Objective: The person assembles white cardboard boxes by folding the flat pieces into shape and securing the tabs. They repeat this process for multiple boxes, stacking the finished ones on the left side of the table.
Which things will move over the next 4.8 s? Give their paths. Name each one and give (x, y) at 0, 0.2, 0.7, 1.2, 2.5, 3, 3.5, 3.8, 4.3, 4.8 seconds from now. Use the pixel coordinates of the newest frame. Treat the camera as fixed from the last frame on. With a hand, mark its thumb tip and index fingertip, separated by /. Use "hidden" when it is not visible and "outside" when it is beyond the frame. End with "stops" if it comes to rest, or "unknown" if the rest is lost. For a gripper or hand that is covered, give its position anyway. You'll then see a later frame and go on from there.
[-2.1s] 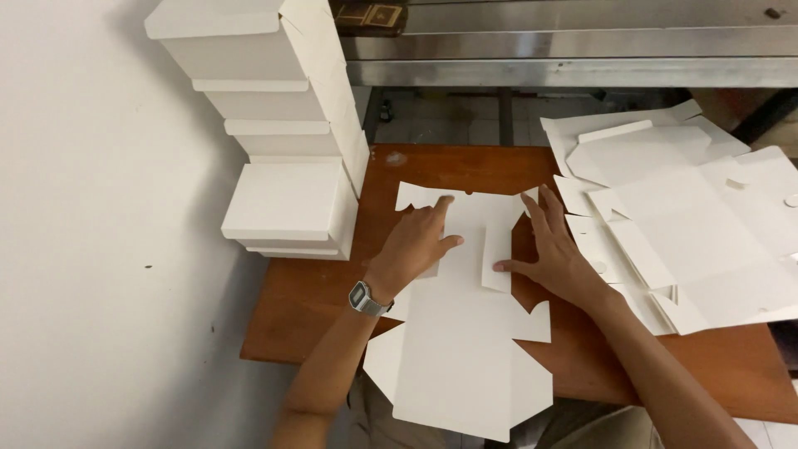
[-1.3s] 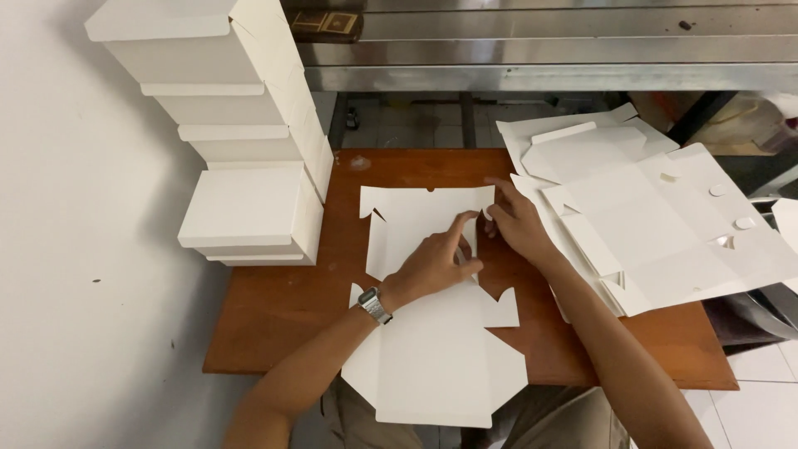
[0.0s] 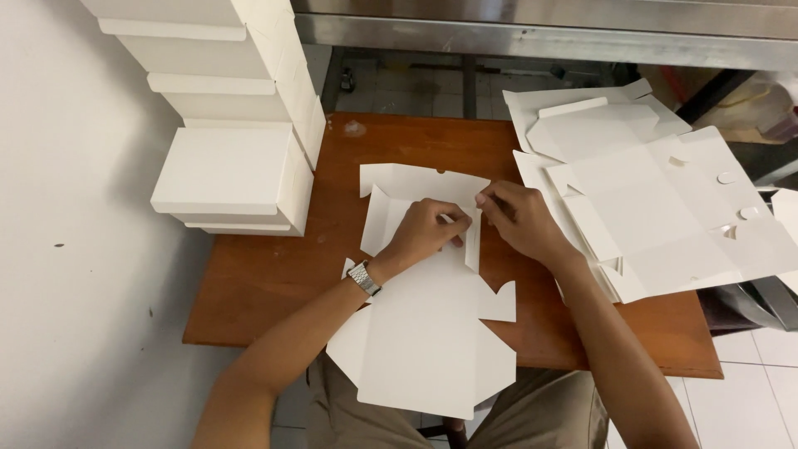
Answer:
white cardboard folding box: (421, 289) (421, 290) (421, 290) (416, 300) (444, 318) (447, 318) (443, 325) (447, 318) (440, 326) (441, 329)
left hand: (473, 223)/(471, 227) (473, 223)/(470, 227) (470, 222)/(473, 220) (391, 194)/(373, 177) (448, 241)/(455, 228) (449, 238)/(449, 235) (456, 242)/(454, 238) (458, 240)/(460, 236) (466, 240)/(463, 239) (469, 239)/(464, 223)
right hand: (479, 197)/(479, 207) (479, 201)/(479, 213) (481, 223)/(483, 174) (482, 256)/(491, 211) (495, 211)/(492, 210) (490, 206)/(486, 206) (487, 213)/(486, 216) (494, 207)/(493, 205) (481, 226)/(479, 229) (480, 235)/(467, 231)

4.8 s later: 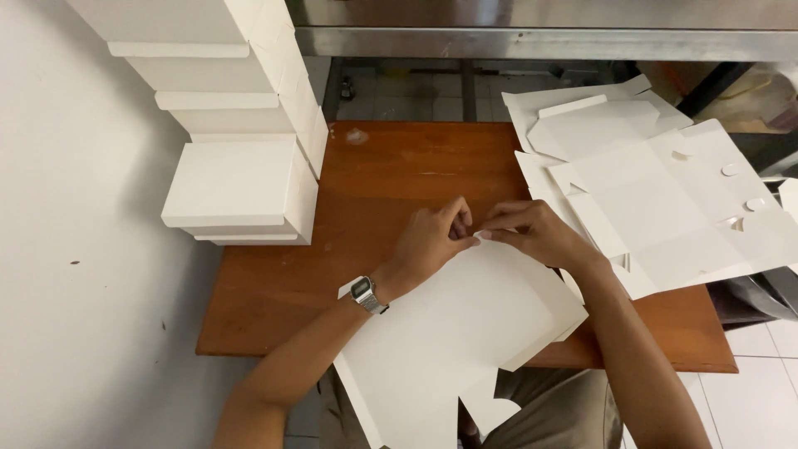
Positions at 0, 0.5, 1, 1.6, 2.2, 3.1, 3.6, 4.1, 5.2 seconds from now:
white cardboard folding box: (451, 332) (425, 260) (436, 241) (434, 229) (438, 219) (440, 204) (448, 225) (486, 282) (500, 336)
left hand: (476, 242)/(470, 225) (398, 175)/(395, 174) (384, 259)/(336, 217) (393, 209)/(381, 218) (367, 203)/(376, 176) (393, 133)/(379, 125) (399, 141)/(401, 133) (418, 158)/(433, 201) (462, 257)/(465, 244)
right hand: (487, 238)/(474, 234) (557, 168)/(529, 160) (497, 257)/(506, 228) (494, 240)/(494, 218) (492, 216)/(488, 182) (488, 180)/(491, 173) (497, 204)/(488, 184) (512, 230)/(501, 207) (496, 262)/(491, 273)

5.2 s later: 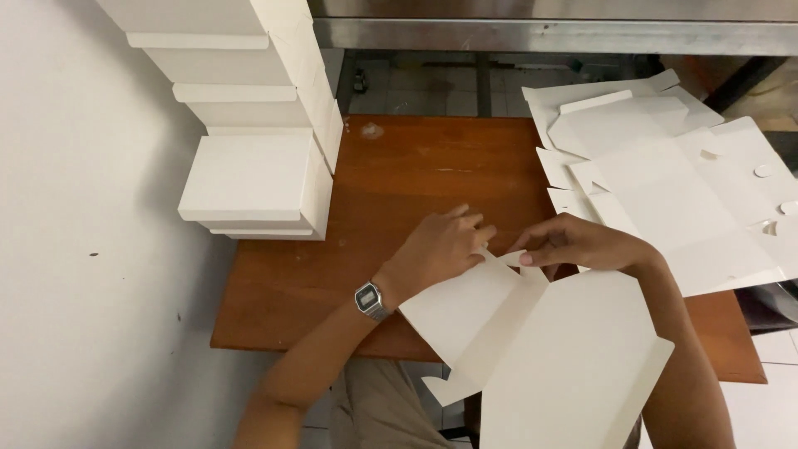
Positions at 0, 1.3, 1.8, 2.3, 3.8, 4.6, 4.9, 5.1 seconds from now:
white cardboard folding box: (517, 337) (491, 322) (480, 316) (482, 202) (472, 168) (482, 171) (479, 171) (475, 171)
left hand: (480, 254)/(483, 241) (492, 257)/(484, 259) (492, 249)/(481, 255) (420, 192)/(414, 195) (504, 211)/(502, 218) (507, 215)/(503, 222) (506, 214)/(502, 225) (502, 211)/(503, 218)
right hand: (517, 262)/(510, 272) (509, 260)/(511, 263) (497, 253)/(512, 265) (563, 168)/(546, 176) (519, 208)/(515, 194) (522, 209)/(520, 201) (519, 217)/(516, 212) (499, 231)/(497, 221)

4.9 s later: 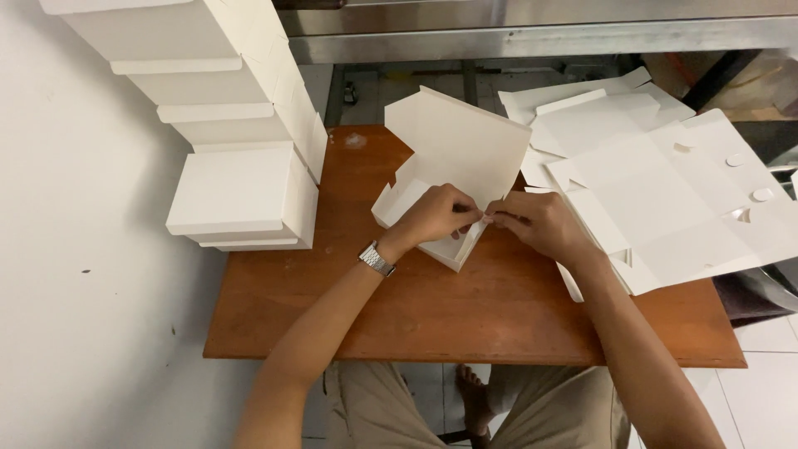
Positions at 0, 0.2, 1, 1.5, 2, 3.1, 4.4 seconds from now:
white cardboard folding box: (451, 175) (447, 175) (454, 181) (455, 182) (448, 181) (445, 183) (446, 207)
left hand: (480, 215)/(478, 225) (476, 212)/(478, 219) (430, 205)/(426, 180) (442, 212)/(432, 197) (469, 212)/(476, 185) (399, 185)/(367, 151) (379, 186)/(384, 171)
right hand: (492, 217)/(488, 212) (473, 231)/(471, 222) (498, 203)/(500, 205) (495, 199)/(502, 210) (498, 200)/(506, 213) (504, 183)/(503, 190) (515, 192)/(497, 172)

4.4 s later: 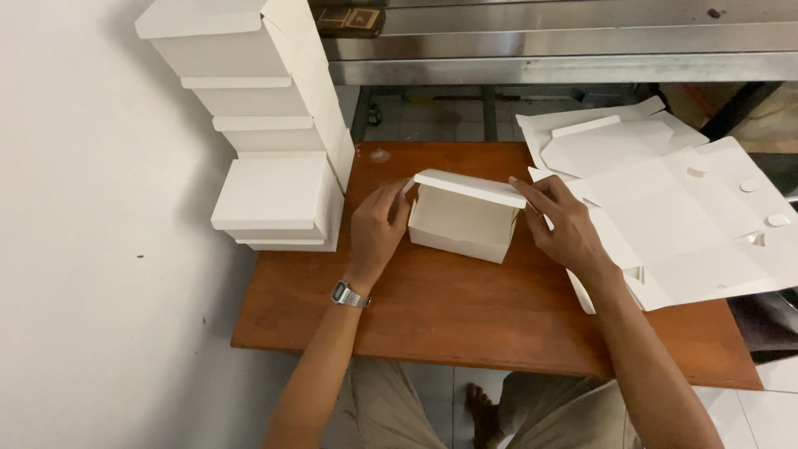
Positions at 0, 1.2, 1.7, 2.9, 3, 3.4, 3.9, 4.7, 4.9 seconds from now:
white cardboard folding box: (465, 216) (465, 207) (467, 205) (463, 206) (463, 207) (466, 203) (464, 201) (467, 200) (470, 194)
left hand: (403, 194)/(409, 180) (421, 196)/(421, 195) (418, 194)/(423, 196) (421, 203)/(421, 177) (424, 207)/(431, 191) (426, 228)/(434, 189) (436, 220)/(438, 195) (427, 219)/(434, 210) (432, 238)/(416, 183)
right hand: (531, 205)/(513, 186) (522, 203)/(515, 188) (512, 196)/(503, 191) (507, 217)/(510, 184) (505, 221)/(498, 196) (498, 238)/(495, 197) (498, 232)/(494, 201) (495, 231)/(496, 221) (504, 234)/(507, 202)

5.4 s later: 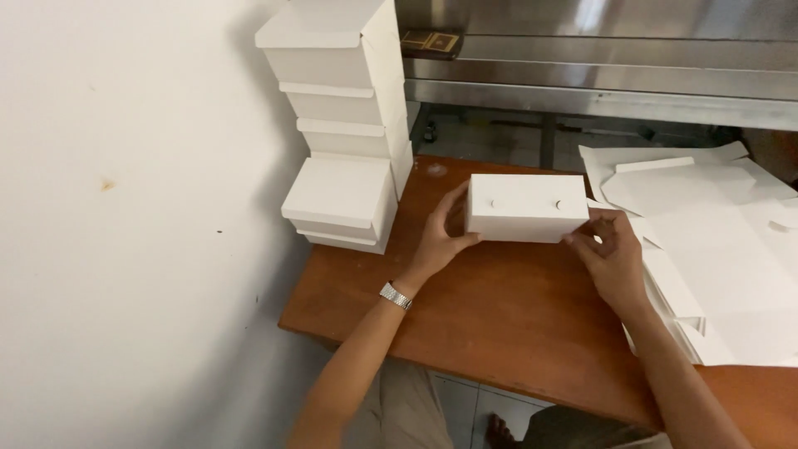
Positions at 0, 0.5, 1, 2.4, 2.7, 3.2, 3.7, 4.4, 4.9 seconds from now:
white cardboard folding box: (526, 207) (536, 211) (522, 210) (327, 188) (336, 173) (326, 169) stops
flat white cardboard box blank: (736, 274) (736, 274) (736, 274) (736, 274) (736, 274) (736, 274) (736, 274) (695, 250) (711, 261)
left hand: (488, 237)/(470, 182) (494, 246)/(477, 192) (475, 241)/(459, 187) (335, 216)/(271, 175) (341, 200)/(303, 172) (390, 245)/(288, 216) (473, 273)/(467, 246) (527, 264)/(520, 256) (517, 261)/(513, 267)
right hand: (569, 244)/(590, 226) (566, 242)/(590, 217) (591, 235)/(581, 218) (548, 260)/(535, 241) (547, 260)/(534, 245) (543, 263)/(528, 248) (587, 227)/(565, 232) (644, 272)/(665, 253) (704, 242)/(704, 253)

